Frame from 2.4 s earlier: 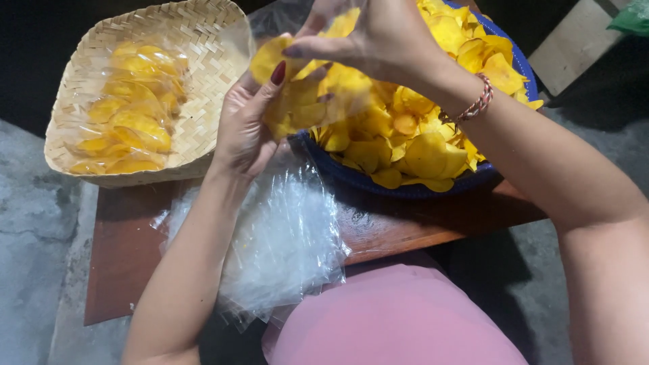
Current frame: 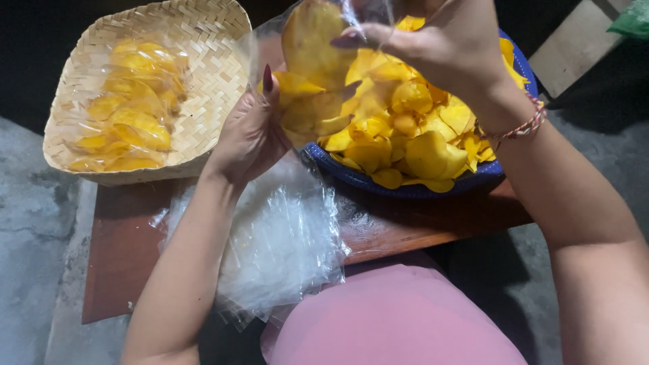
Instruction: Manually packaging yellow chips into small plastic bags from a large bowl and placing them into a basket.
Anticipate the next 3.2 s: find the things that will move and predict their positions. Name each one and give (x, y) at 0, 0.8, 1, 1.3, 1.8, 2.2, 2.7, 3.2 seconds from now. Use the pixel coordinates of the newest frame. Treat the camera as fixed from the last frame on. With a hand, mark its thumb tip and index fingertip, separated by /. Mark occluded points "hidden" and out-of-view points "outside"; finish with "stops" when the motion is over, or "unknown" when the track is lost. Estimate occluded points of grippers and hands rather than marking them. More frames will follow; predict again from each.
clear plastic bag of chips: (309, 76) (299, 82) (273, 73) (298, 66) (316, 66) (303, 36) (309, 41) (273, 42)
large yellow chip: (316, 43) (268, 59) (240, 50) (266, 57) hidden hidden hidden hidden
left hand: (272, 76)/(314, 53) (286, 81)/(301, 43) (258, 66)/(271, 18) (263, 82)/(265, 20) (287, 75)/(287, 57) (275, 62)/(273, 59) (314, 94)/(268, 23) (271, 64)/(246, 17)
right hand: (344, 52)/(372, 23) (340, 9)/(326, 15) (334, 48)/(334, 28) (346, 18)/(346, 14) (351, 47)/(344, 45) (354, 45)/(354, 39) (376, 30)/(355, 16) (362, 113)/(360, 71)

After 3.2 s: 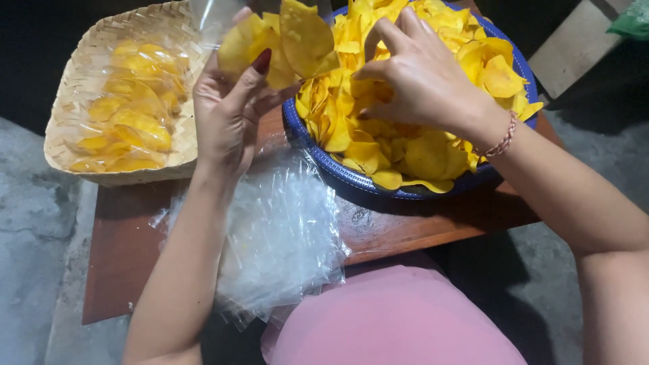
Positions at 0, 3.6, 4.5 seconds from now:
clear plastic bag of chips: (272, 43) (326, 76) (290, 28)
left hand: (270, 64)/(245, 18) (294, 82)/(290, 62) (267, 60)/(270, 64)
right hand: (361, 113)/(359, 71) (334, 15)/(325, 19) (357, 21)/(346, 12)

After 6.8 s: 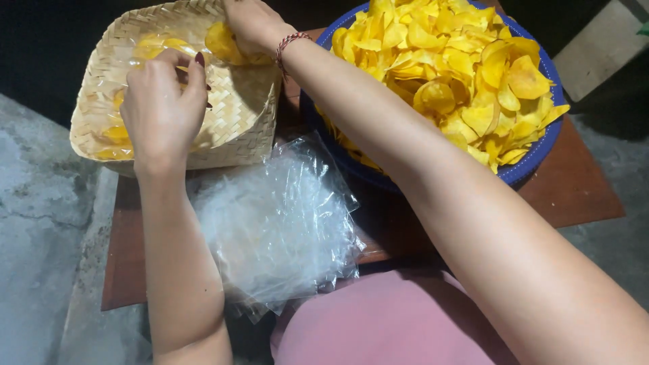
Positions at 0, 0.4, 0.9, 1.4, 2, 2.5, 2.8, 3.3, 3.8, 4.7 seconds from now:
clear plastic bag: hidden hidden hidden (340, 98) (380, 144) (347, 141) (323, 147) (321, 103) (354, 94) (363, 106)
left hand: (196, 60)/(194, 72) (205, 64)/(204, 72) (181, 51)/(190, 29) (161, 18)/(253, 20) (336, 101)/(339, 85) (321, 77)/(341, 106) (333, 96)/(353, 114) (340, 92)/(364, 115) (292, 66)/(332, 37) (316, 85)/(334, 57)
right hand: (244, 48)/(226, 6) (238, 24)/(216, 8) (289, 179)/(282, 132) (360, 80)/(363, 76) (376, 83)/(379, 43) (400, 132)/(375, 91) (402, 147)/(383, 92) (397, 96)/(407, 86) (389, 66)/(374, 59) (432, 79)/(373, 76)

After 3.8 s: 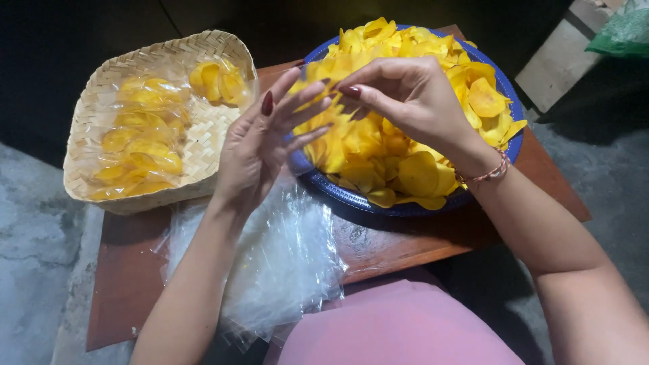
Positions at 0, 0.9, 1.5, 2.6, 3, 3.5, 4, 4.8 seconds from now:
clear plastic bag: (322, 122) (330, 133) (305, 100) (309, 104) (308, 105) (310, 106) (310, 108) (326, 116)
bunch of yellow chips: hidden hidden hidden hidden (398, 44) (398, 62) (398, 79) (339, 103)
left hand: (262, 102)/(299, 72) (285, 116)/(302, 90) (241, 89)/(261, 62) (251, 91)/(270, 64) (249, 91)/(270, 65) (249, 91)/(270, 66) (251, 92)/(272, 66) (274, 100)/(293, 75)
right hand: (352, 96)/(338, 89) (385, 108)/(337, 105) (417, 132)/(377, 85) (401, 114)/(383, 91) (413, 47)/(405, 35) (391, 103)/(387, 72) (377, 95)/(376, 79) (352, 94)/(355, 63)

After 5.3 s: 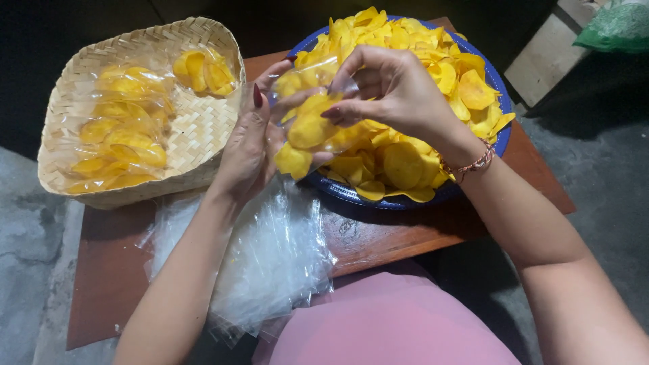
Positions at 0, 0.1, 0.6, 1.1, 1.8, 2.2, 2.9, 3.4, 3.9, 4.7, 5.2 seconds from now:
clear plastic bag: (312, 116) (312, 115) (313, 115) (314, 124) (311, 126) (308, 125) (299, 123) (297, 124) (309, 124) (300, 119) (299, 120)
bunch of yellow chips: (307, 132) (306, 132) (306, 145) (301, 139) (305, 136) (306, 135) (295, 131) (294, 134) (299, 132) (287, 129) (285, 131)
left hand: (264, 95)/(286, 67) (261, 94)/(287, 65) (269, 98)/(286, 65) (280, 102)/(303, 71) (287, 112)/(318, 92) (293, 119)/(307, 91) (295, 110)/(312, 83) (298, 115)/(321, 97) (305, 126)/(318, 92) (285, 98)/(317, 66) (292, 105)/(318, 69)
right hand: (333, 114)/(335, 91) (335, 111)/(332, 95) (337, 127)/(328, 116) (325, 110)/(322, 100) (330, 87)/(334, 79) (336, 76)/(343, 70) (317, 116)/(315, 93) (313, 123)/(311, 86) (316, 111)/(311, 107) (331, 101)/(311, 125) (321, 130)/(302, 128)

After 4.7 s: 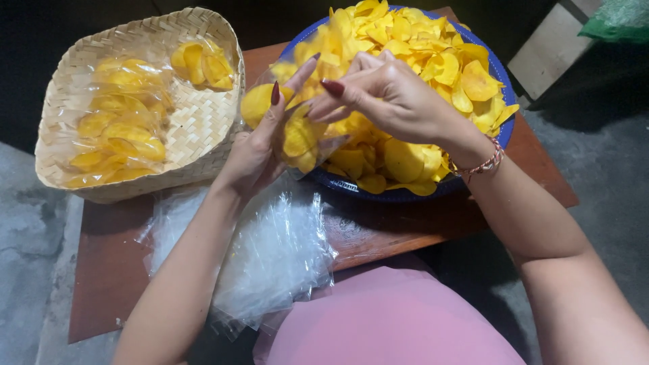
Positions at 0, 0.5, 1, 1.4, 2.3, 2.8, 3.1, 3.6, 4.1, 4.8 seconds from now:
clear plastic bag: (299, 114) (297, 114) (277, 91) (248, 81) (246, 83) (257, 86) (281, 93) (302, 115) (308, 133) (305, 134)
bunch of yellow chips: (286, 124) (283, 126) (255, 109) (236, 103) (232, 103) (240, 106) (260, 111) (281, 129) (289, 142) (289, 143)
yellow chip: hidden hidden hidden hidden (390, 46) (384, 63) hidden hidden hidden hidden
round yellow chip: (405, 159) (405, 159) (405, 159) (405, 159) (405, 159) (406, 155) (381, 137) (325, 99) (332, 120) (327, 151)
left hand: (283, 91)/(316, 59) (291, 98)/(316, 62) (246, 75)/(266, 37) (214, 70)/(225, 29) (210, 71)/(222, 30) (221, 73)/(236, 35) (254, 80)/(274, 44) (280, 101)/(313, 63) (288, 116)/(330, 83) (297, 118)/(332, 82)
right hand: (330, 94)/(310, 120) (320, 124)/(301, 122) (404, 22)/(400, 12) (341, 124)/(335, 75) (404, 26)/(415, 11) (404, 139)/(393, 139) unknown

